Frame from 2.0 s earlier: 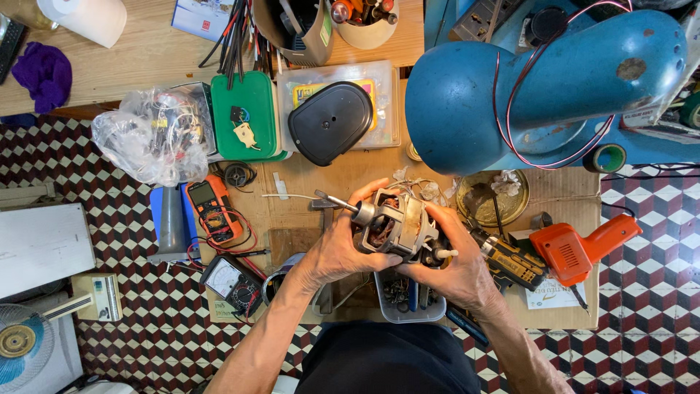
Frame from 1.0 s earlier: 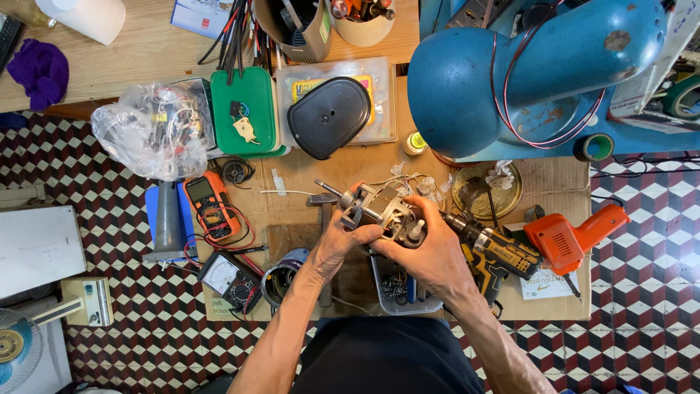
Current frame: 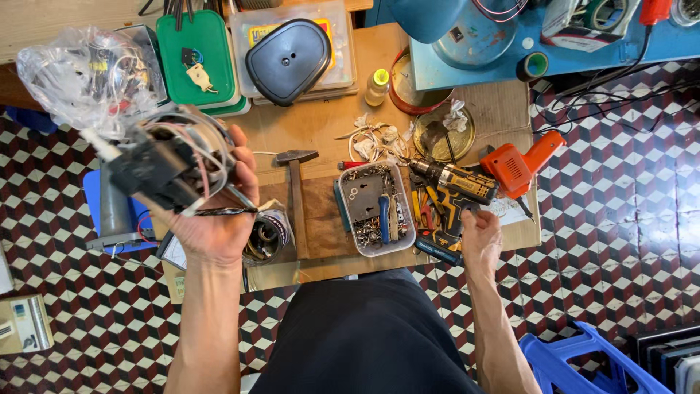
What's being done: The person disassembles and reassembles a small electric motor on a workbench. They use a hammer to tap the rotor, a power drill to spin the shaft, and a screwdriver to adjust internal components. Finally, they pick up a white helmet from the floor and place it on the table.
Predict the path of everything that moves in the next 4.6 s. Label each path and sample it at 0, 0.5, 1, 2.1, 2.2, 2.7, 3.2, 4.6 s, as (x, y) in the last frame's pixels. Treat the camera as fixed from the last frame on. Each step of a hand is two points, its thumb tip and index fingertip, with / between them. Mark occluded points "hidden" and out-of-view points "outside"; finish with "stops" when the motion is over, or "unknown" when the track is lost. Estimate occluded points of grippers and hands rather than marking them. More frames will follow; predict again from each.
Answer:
small electric motor: (175, 162) (315, 186) (340, 161) (332, 165) (332, 165) (331, 165) (329, 158) (294, 139)
yellow and black cordless drill: (459, 188) (478, 197) (529, 257) (491, 219) (491, 219) (487, 218) (501, 215) (469, 215)
left hand: (127, 177)/(216, 131) (284, 176)/(303, 159) (317, 146)/(328, 151) (313, 149)/(327, 156) (312, 149)/(327, 155) (313, 150)/(325, 155) (321, 157)/(325, 149) (255, 129)/(305, 120)
right hand: (466, 212)/(479, 213) (457, 229)/(474, 227) (482, 260)/(490, 231) (451, 246)/(457, 228) (448, 247)/(454, 228) (441, 246)/(446, 234) (458, 233)/(459, 214) (438, 247)/(438, 236)

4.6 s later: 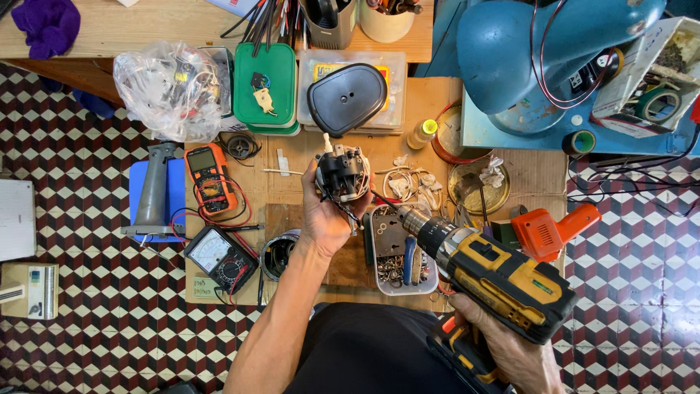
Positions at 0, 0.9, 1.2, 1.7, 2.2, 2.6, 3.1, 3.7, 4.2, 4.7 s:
small electric motor: (342, 175) (344, 180) (350, 188) (354, 197) (352, 196) (348, 198) (358, 199) (363, 203) (358, 207) (372, 199)
yellow and black cordless drill: (498, 276) (493, 276) (478, 269) (465, 278) (450, 290) (486, 283) (495, 265) (493, 264) (484, 275) (545, 292)
left hand: (310, 161)/(354, 160) (311, 163)/(354, 160) (321, 166)/(351, 166) (330, 179)/(355, 177) (326, 179)/(349, 176) (322, 175)/(358, 180) (331, 177)/(368, 185) (339, 183)/(367, 186) (331, 192)/(357, 193) (351, 177)/(367, 190)
right hand: (463, 302)/(464, 291) (458, 301)/(458, 289) (468, 313)/(441, 291) (441, 311)/(440, 268) (450, 318)/(448, 248) (459, 320)/(460, 290) (458, 311)/(450, 287) (467, 305)/(451, 283) (462, 321)/(444, 292) (496, 306)/(512, 281)

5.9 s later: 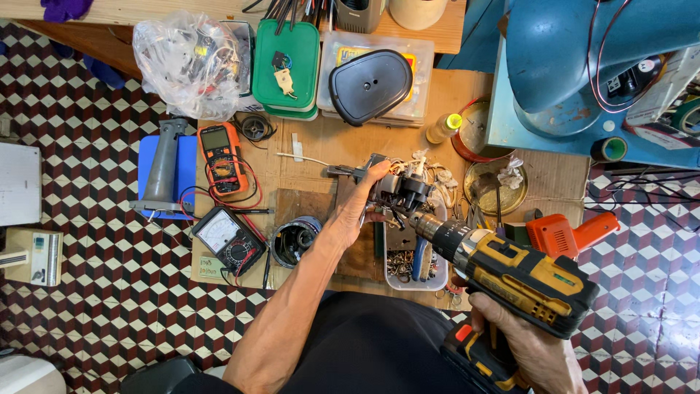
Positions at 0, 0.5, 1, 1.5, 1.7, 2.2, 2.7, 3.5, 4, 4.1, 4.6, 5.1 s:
small electric motor: (396, 189) (398, 189) (399, 191) (387, 201) (383, 206) (391, 221) (446, 248) (444, 238) (420, 248) (417, 241) (439, 204) (436, 151)
yellow and black cordless drill: (516, 276) (516, 275) (509, 275) (574, 273) (526, 253) (493, 238) (506, 243) stops
left hand: (382, 168)/(387, 172) (382, 169)/(385, 175) (382, 171)/(387, 179) (394, 195)/(372, 181) (390, 200)/(363, 187) (402, 232)/(363, 201) (402, 239)/(412, 217) (375, 197)/(380, 191) (401, 295)/(408, 206) (393, 285)/(398, 205) (403, 166)/(442, 181) (406, 121)/(444, 134)
right hand: (479, 297)/(477, 289) (478, 295)/(475, 291) (476, 304)/(476, 294) (560, 273)/(550, 263) (522, 259)/(510, 250) (485, 250)/(492, 251) (486, 256)/(481, 228) (488, 243)/(470, 218) (457, 241)/(417, 220) (455, 235)/(420, 214) (493, 195)/(452, 173) (458, 164)/(465, 123)

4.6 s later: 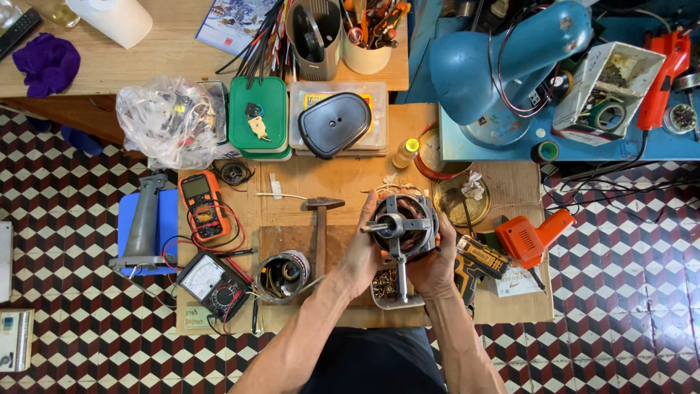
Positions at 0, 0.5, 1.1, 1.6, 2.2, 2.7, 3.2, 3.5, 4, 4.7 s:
small electric motor: (404, 225) (396, 182) (389, 177) (387, 180) (386, 179) (388, 185) (388, 196) (388, 209) (381, 225) (341, 218)
blue-handled pliers: (402, 275) (402, 275) (402, 275) (402, 275) (402, 275) (402, 275) (402, 275) (402, 275) (402, 275) (407, 253)
left hand: (369, 197)/(404, 207) (368, 161)/(401, 168) (362, 162)/(385, 169) (361, 166)/(378, 173) (364, 164)/(370, 172) (366, 177)/(355, 177) (356, 185)/(370, 181) (363, 190)/(372, 195) (376, 219)/(369, 224) (327, 213)/(338, 215)
right hand: (446, 212)/(411, 198) (413, 190)/(415, 157) (390, 187)/(411, 160) (386, 191)/(409, 163) (384, 194)/(408, 167) (389, 189)/(417, 169) (385, 198)/(418, 179) (409, 212)/(415, 196) (409, 224)/(406, 207) (397, 265)/(414, 261)

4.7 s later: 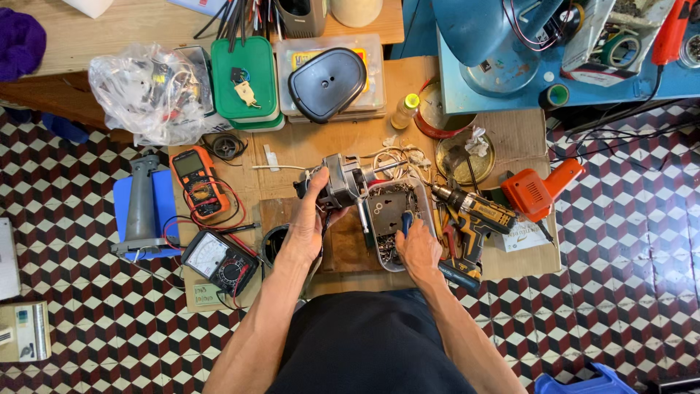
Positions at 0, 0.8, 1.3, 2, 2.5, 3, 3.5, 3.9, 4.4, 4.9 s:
small electric motor: (337, 183) (325, 193) (328, 195) (330, 202) (332, 202) (319, 200) (334, 209) (337, 211) (340, 209) (357, 218)
blue-handled pliers: (408, 220) (448, 232) (443, 222) (439, 203) (430, 227) (407, 217) (391, 250) stops
left hand: (322, 177)/(334, 182) (315, 192)/(320, 189) (319, 200)/(318, 189) (329, 208)/(323, 195) (323, 206)/(323, 196) (287, 197)/(327, 189) (300, 198)/(336, 193) (305, 199)/(330, 195) (302, 206)/(343, 195) (323, 188)/(366, 238)
right hand: (399, 232)/(415, 227) (470, 250)/(459, 241) (423, 233)/(413, 205) (425, 213)/(452, 203) (419, 234)/(413, 238) (403, 236)/(412, 236) (383, 225)/(395, 207) (389, 219)/(411, 220) (381, 211)/(404, 215) (387, 233)/(383, 222)

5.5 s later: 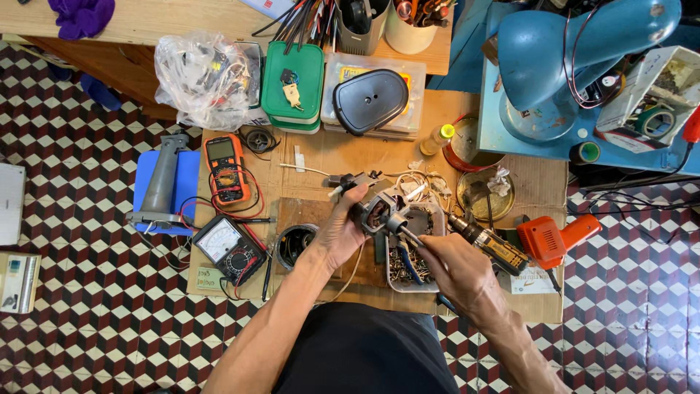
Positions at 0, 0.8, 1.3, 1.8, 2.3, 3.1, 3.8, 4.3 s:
small electric motor: (378, 211) (389, 190) (422, 177) (424, 163) (420, 162) (422, 166) (415, 163) (407, 166)
blue-handled pliers: (408, 260) (407, 248) (433, 260) (432, 257) stops
left hand: (361, 186)/(376, 183) (358, 165)/(401, 170) (396, 148)/(441, 162) (399, 137)/(443, 149) (395, 137)/(437, 148) (399, 142)/(436, 153) (391, 138)/(426, 149) (385, 139)/(419, 153)
right hand: (424, 258)/(426, 239) (403, 267)/(422, 254) (431, 273)/(426, 265) (433, 268)/(432, 262) (435, 264)/(432, 260) stops

